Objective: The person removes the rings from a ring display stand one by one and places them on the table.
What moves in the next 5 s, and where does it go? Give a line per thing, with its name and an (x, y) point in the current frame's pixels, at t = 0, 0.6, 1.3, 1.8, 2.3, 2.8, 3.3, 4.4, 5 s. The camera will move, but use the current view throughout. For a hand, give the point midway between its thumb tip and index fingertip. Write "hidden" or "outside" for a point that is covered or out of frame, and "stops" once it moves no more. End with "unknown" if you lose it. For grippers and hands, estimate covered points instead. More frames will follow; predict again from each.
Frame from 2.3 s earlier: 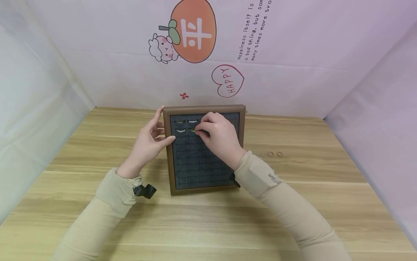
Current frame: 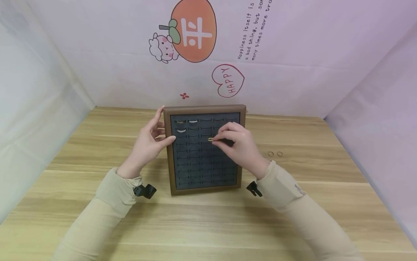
gold ring: (210, 139) (234, 146) (264, 145) (282, 143) (290, 145) (293, 149) (291, 153) (288, 155) (288, 155)
right hand: (217, 143) (241, 148) (271, 149) (289, 146) (296, 148) (299, 151) (294, 155) (299, 150) (304, 142)

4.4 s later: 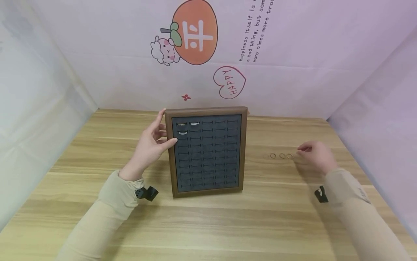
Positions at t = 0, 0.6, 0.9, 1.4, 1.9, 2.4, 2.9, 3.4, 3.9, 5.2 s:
right hand: (301, 151) (306, 143) (303, 138) (286, 131) (258, 127) (226, 129) (207, 129) (201, 126) stops

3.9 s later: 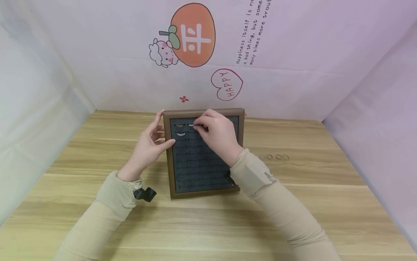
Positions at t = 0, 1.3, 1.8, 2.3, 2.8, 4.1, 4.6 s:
silver ring: (192, 125) (193, 126) (199, 129) (212, 142) (232, 150) (268, 157) (265, 163)
right hand: (199, 126) (201, 128) (206, 134) (220, 146) (240, 154) (274, 160) (271, 166)

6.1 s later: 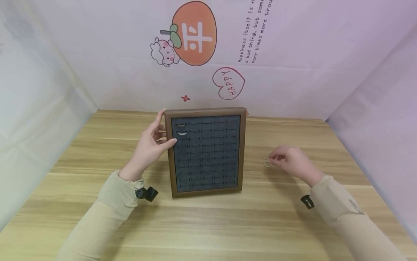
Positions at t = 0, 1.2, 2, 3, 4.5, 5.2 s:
gold ring: (181, 125) (181, 125) (181, 125) (180, 126) (195, 143) (244, 146)
right hand: (274, 161) (229, 136) (192, 128) (185, 127) (201, 148) (251, 152)

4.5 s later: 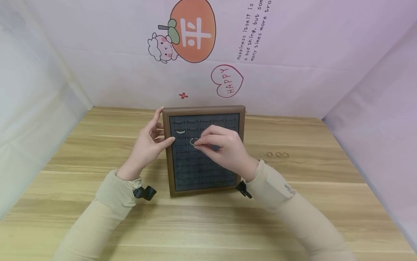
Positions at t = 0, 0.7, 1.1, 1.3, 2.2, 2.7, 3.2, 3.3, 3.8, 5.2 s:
gold ring: (194, 141) (243, 145) (269, 146) (274, 147) (272, 158) (272, 161) stops
right hand: (200, 146) (250, 150) (275, 151) (279, 151) (278, 160) (277, 163) (280, 161) (281, 160) (281, 152) (222, 139)

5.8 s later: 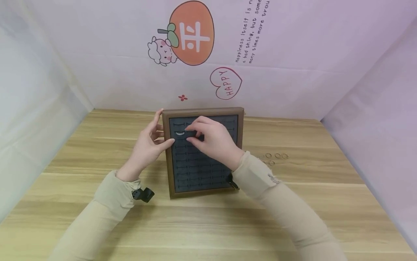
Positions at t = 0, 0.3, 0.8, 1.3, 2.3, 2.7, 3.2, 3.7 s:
silver ring: (180, 133) (180, 133) (179, 134) (179, 135) (218, 145) (239, 146) (269, 147) (280, 153)
right hand: (191, 136) (185, 136) (185, 136) (185, 137) (224, 149) (245, 150) (274, 152) (286, 155)

